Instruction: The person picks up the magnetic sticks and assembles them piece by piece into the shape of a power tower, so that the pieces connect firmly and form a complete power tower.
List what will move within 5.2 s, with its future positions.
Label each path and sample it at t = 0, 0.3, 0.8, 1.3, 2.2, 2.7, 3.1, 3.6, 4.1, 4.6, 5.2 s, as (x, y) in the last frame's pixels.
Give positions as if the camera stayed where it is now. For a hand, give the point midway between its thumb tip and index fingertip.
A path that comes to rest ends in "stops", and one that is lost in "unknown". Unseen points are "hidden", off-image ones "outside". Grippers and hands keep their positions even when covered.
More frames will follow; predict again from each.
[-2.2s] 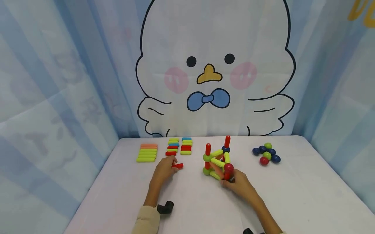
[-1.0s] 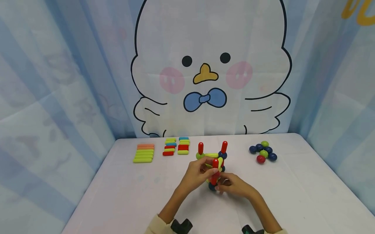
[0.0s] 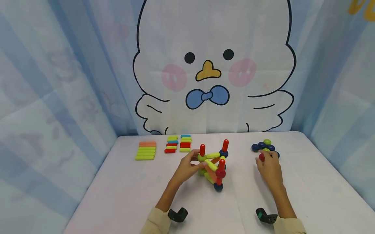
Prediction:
magnetic stick tower: (214, 167) (216, 171) (216, 173) (216, 173) (216, 172) (218, 170) (218, 171) (219, 172) (219, 174) (218, 176) (216, 178)
red ball: (262, 157) (259, 160) (241, 146) (226, 136) (202, 164) stops
dark blue ball: (277, 155) (277, 155) (277, 155) (277, 155) (276, 155) (275, 156) (278, 158) (249, 145) (233, 154) (221, 150) (221, 150)
left hand: (207, 157) (208, 164) (208, 166) (208, 166) (209, 168) (216, 169) (204, 157) (209, 155) (210, 158) (210, 164) (210, 171)
right hand: (259, 155) (257, 159) (239, 143) (226, 134) (253, 138) (274, 152) (277, 155) (248, 143) (233, 151) (251, 141) (263, 150)

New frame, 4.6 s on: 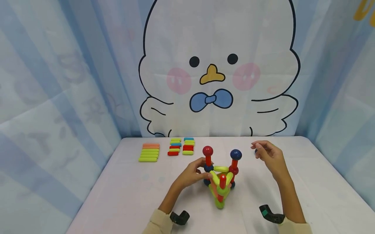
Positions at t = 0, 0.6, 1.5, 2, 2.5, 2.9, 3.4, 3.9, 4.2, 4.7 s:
green ball: (270, 157) (269, 156) (244, 153) (238, 164) stops
long lime stick: (148, 160) (148, 160) (148, 160) (148, 160) (148, 160) (148, 159) (148, 162) (178, 158) (203, 156) (214, 159)
left hand: (213, 167) (213, 174) (217, 177) (220, 175) (206, 174) (163, 159) (150, 162) (180, 156) (204, 157) (211, 160)
right hand: (254, 145) (266, 154) (243, 153) (238, 165) (237, 169) (240, 177) (229, 156) (220, 156) stops

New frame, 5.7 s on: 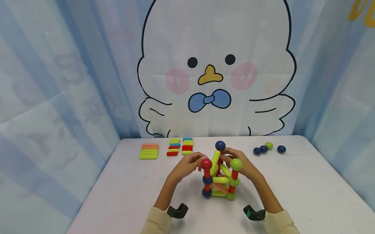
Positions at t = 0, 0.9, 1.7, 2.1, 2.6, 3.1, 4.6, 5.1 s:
long lime stick: (148, 157) (150, 158) (175, 157) (198, 162) (226, 183) (223, 176) (214, 159) (214, 159)
left hand: (207, 159) (150, 159) (175, 155) (197, 159) (225, 180) (224, 177) (207, 163) (205, 166)
right hand: (221, 154) (238, 163) (232, 175) (233, 174) (234, 175) (232, 176) (230, 176) (233, 187)

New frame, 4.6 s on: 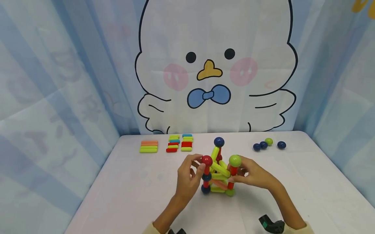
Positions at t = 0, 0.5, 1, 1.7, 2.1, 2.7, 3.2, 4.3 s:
magnetic stick tower: (219, 173) (216, 176) (218, 169) (211, 177) stops
long lime stick: (149, 151) (149, 151) (149, 151) (149, 151) (149, 152) (164, 156) (195, 171) (209, 172)
left hand: (206, 160) (204, 163) (205, 161) (166, 154) (152, 153) (164, 152) (191, 167) (206, 170)
right hand: (229, 172) (232, 183) (231, 171) (225, 169) (221, 170) stops

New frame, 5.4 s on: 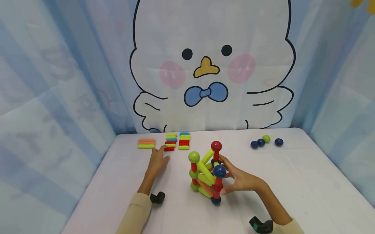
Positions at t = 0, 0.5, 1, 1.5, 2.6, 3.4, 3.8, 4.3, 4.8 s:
short red stick: (169, 149) (173, 155) (196, 141) (205, 146) (209, 152) stops
short lime stick: (171, 146) (171, 146) (171, 146) (171, 146) hidden (171, 150) (172, 152) (199, 152) (207, 162)
left hand: (170, 152) (174, 155) (197, 144) (205, 148) (184, 141) (173, 150) (174, 153) (201, 152) (209, 162)
right hand: (218, 170) (223, 163) (221, 145) (218, 145) (217, 147) (217, 151) (223, 145) (223, 162) (221, 169)

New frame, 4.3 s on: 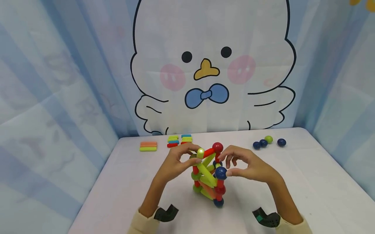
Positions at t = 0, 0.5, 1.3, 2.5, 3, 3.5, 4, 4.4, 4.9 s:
short lime stick: (200, 154) (208, 164) (224, 164) stops
short lime stick: hidden hidden hidden (186, 151) (190, 149) (201, 140) (213, 146) (214, 152) (215, 154)
left hand: (201, 154) (210, 164) (201, 164) (187, 153) (192, 149) (202, 138) (213, 145) (218, 151) (219, 152)
right hand: (224, 164) (222, 171) (221, 176) (228, 168) (226, 170) (226, 169) (229, 165) (234, 155) (232, 156)

